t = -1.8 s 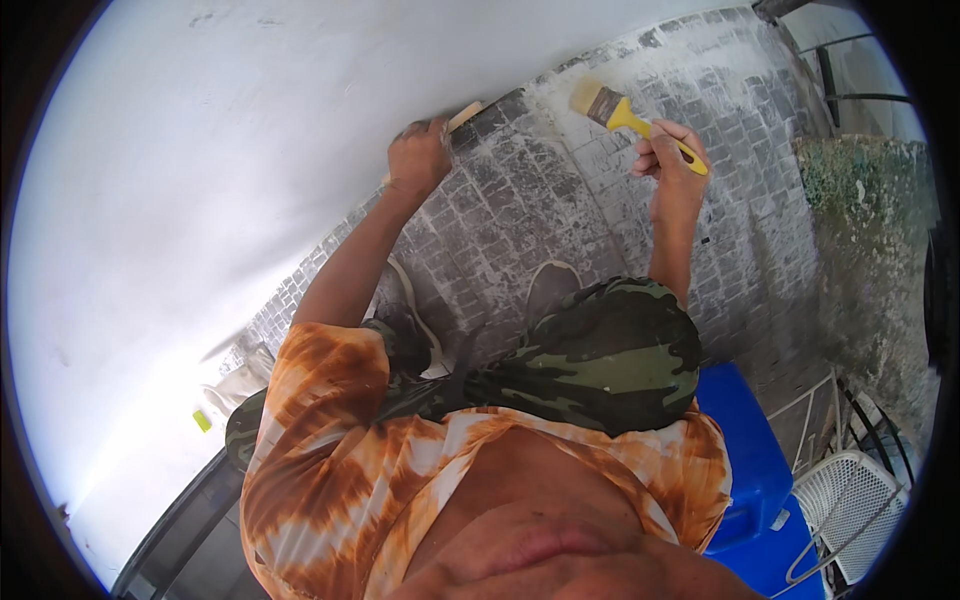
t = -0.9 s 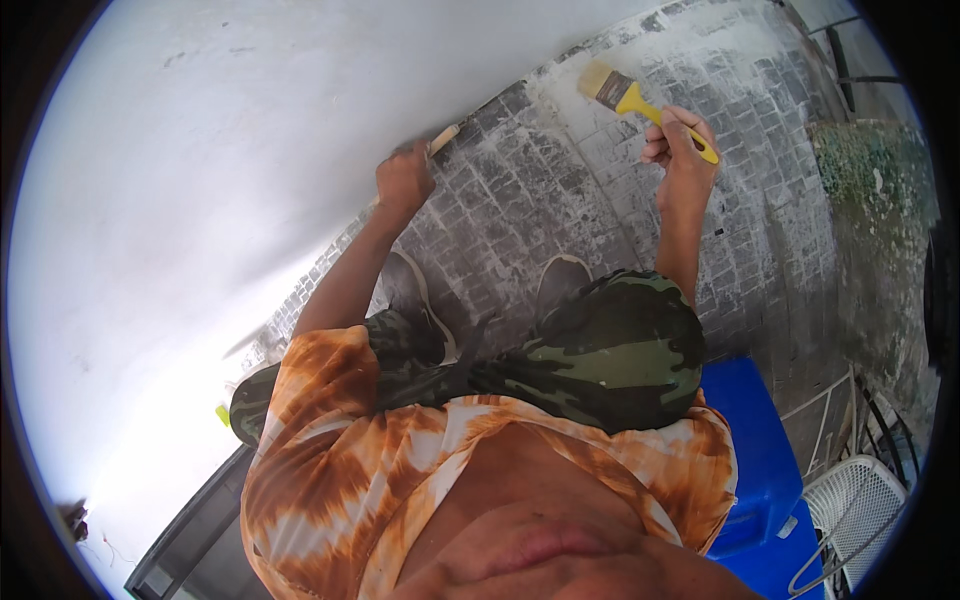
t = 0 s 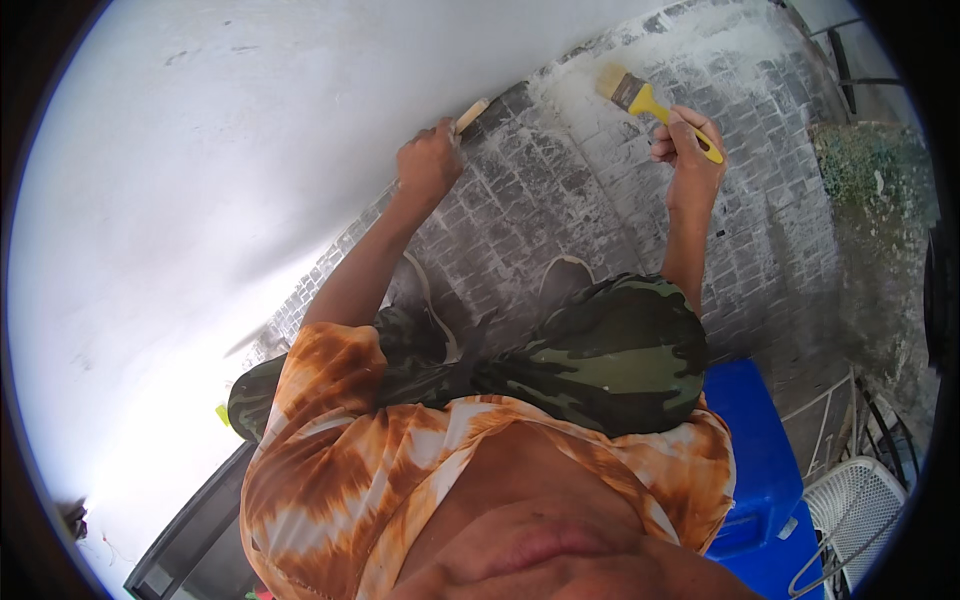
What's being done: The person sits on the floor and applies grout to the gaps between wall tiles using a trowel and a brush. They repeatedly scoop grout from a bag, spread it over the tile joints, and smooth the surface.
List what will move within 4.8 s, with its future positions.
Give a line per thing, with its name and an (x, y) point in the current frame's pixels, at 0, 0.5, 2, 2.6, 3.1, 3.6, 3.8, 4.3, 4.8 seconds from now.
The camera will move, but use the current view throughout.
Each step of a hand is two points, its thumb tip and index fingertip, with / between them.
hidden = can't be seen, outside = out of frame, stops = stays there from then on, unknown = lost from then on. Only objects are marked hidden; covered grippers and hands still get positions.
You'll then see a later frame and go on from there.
wide metal scraper with wooden handle: (456, 130) (519, 88) (572, 74) (527, 96) (465, 180) (473, 187) stops
yellow-handled paintbrush: (651, 105) (662, 113) (692, 110) (639, 41) (784, 26) (757, 10) (737, 15) (746, 40) (754, 51)
left hand: (456, 136)/(448, 124) (510, 106)/(513, 82) (555, 88)/(560, 71) (523, 113)/(511, 92) (450, 176)/(446, 165) (459, 189)/(455, 179) (458, 190)/(454, 182) (459, 194)/(457, 185) (454, 196)/(451, 180)
right hand: (676, 116)/(673, 109) (683, 123)/(680, 116) (706, 121)/(706, 111) (653, 29)/(658, 32) (775, 23)/(777, 27) (750, 6)/(757, 9) (747, 13)/(750, 17) (761, 43)/(765, 49) (766, 53)/(765, 63)

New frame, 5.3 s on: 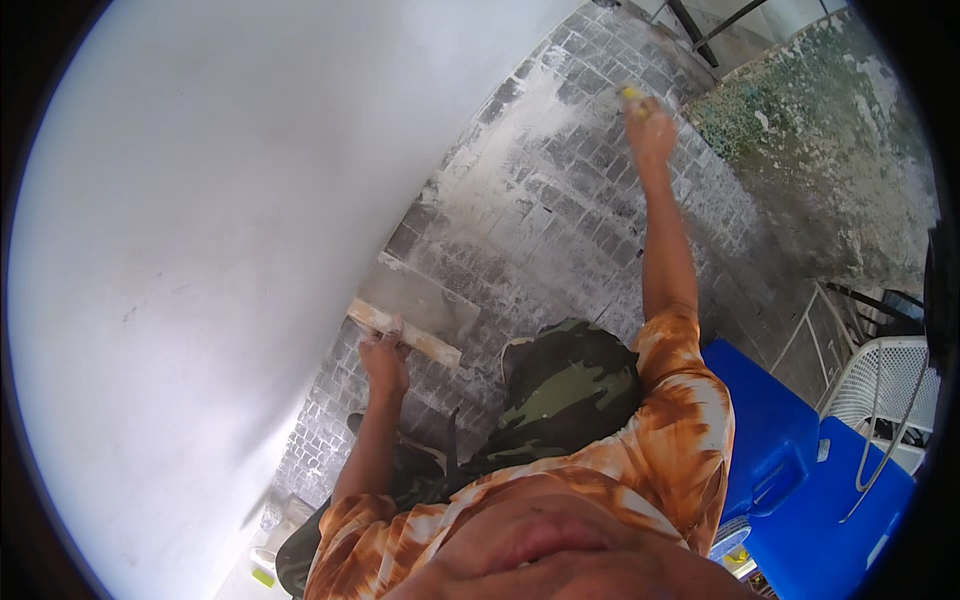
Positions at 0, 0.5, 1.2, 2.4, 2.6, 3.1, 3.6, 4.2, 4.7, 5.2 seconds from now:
wide metal scraper with wooden handle: (413, 310) (422, 316) (421, 320) (426, 319) (421, 324) (420, 316) (420, 317) (428, 304) (449, 256) (451, 239)
yellow-handled paintbrush: (633, 97) (643, 106) (619, 121) (540, 76) (571, 38) (555, 77) (546, 96) (535, 92) (515, 107) (472, 194)
left hand: (397, 323)/(388, 308) (407, 326)/(400, 311) (407, 331)/(397, 315) (412, 331)/(404, 317) (409, 333)/(401, 320) (406, 327)/(400, 316) (406, 329)/(400, 318) (415, 309)/(407, 299) (428, 259)/(423, 256) (434, 238)/(428, 239)
right hand: (629, 96)/(640, 107) (654, 95)/(655, 103) (606, 115)/(614, 119) (546, 84)/(539, 74) (563, 51)/(557, 39) (556, 82)/(548, 71) (557, 98)/(551, 84) (533, 102)/(528, 89) (521, 112)/(514, 103) (485, 203)/(474, 195)

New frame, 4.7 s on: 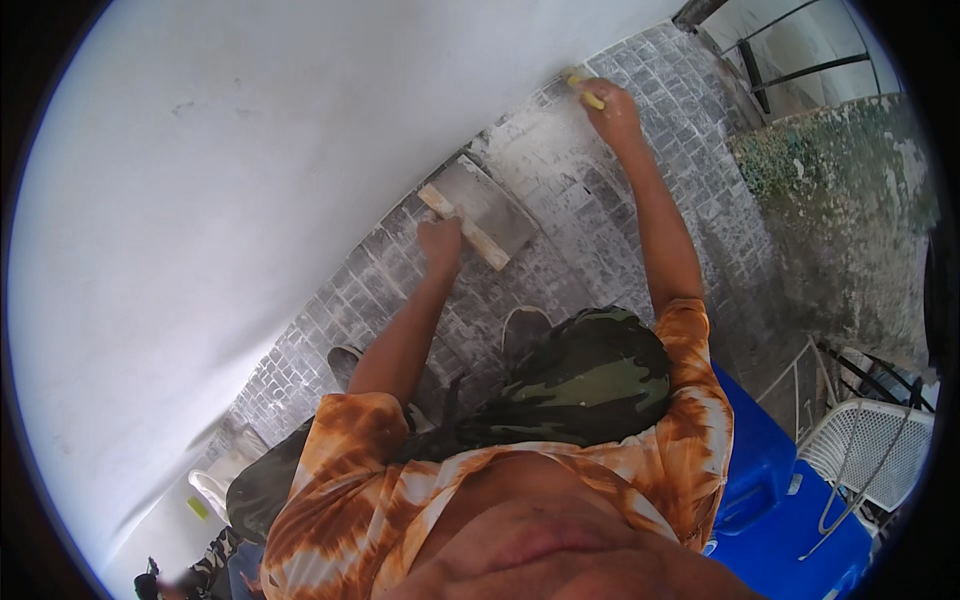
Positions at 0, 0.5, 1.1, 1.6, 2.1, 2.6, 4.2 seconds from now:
wide metal scraper with wooden handle: (478, 211) (484, 197) (492, 189) (493, 189) (494, 191) (492, 191) (485, 197)
yellow-handled paintbrush: (582, 90) (522, 156) (535, 153) (582, 151) (588, 169) (603, 205) (524, 181)
left hand: (458, 208)/(452, 205) (468, 192)/(461, 192) (475, 180)/(467, 178) (475, 178)/(470, 179) (475, 180)/(469, 181) (474, 181)/(467, 180) (471, 191)/(464, 193)
right hand: (587, 96)/(582, 86) (532, 167)/(524, 157) (535, 167)/(530, 156) (580, 162)/(578, 149) (573, 184)/(574, 170) (586, 208)/(588, 202) (522, 196)/(522, 187)

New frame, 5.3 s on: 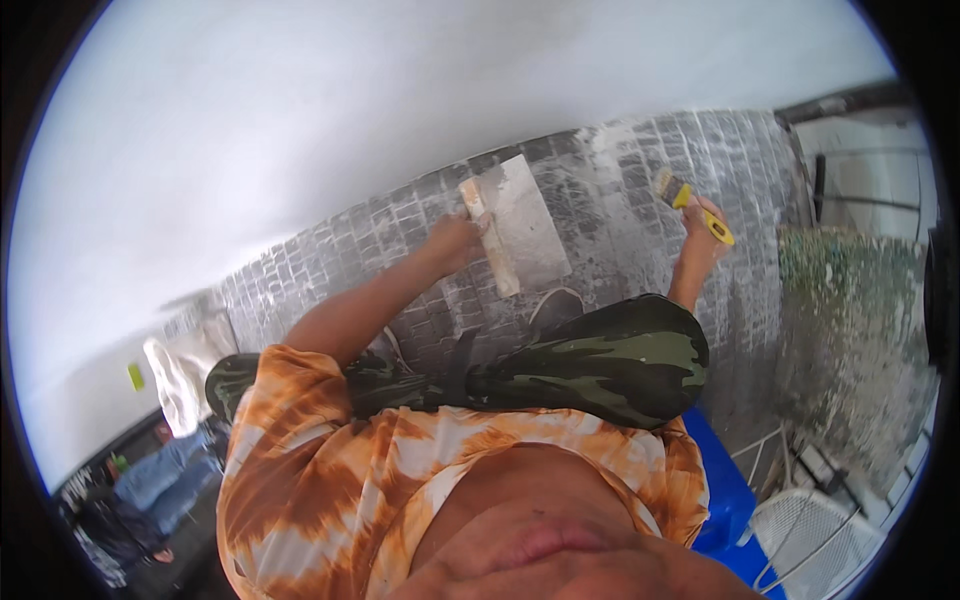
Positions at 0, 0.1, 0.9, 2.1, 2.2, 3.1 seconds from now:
wide metal scraper with wooden handle: (513, 228) (460, 232) (175, 390) (127, 374) (126, 364) (541, 203)
yellow-handled paintbrush: (690, 204) (681, 192) hidden (691, 178) (694, 176) (626, 142)
left hand: (486, 218)/(488, 207) (427, 235)/(430, 222) (174, 413)/(174, 409) (128, 392)/(131, 379) (130, 385)/(132, 372) (522, 204)/(516, 198)
right hand: (692, 198)/(696, 196) (684, 189)/(688, 186) (542, 123)/(547, 120) (676, 180)/(685, 179) (686, 177)/(692, 176) (627, 146)/(630, 136)

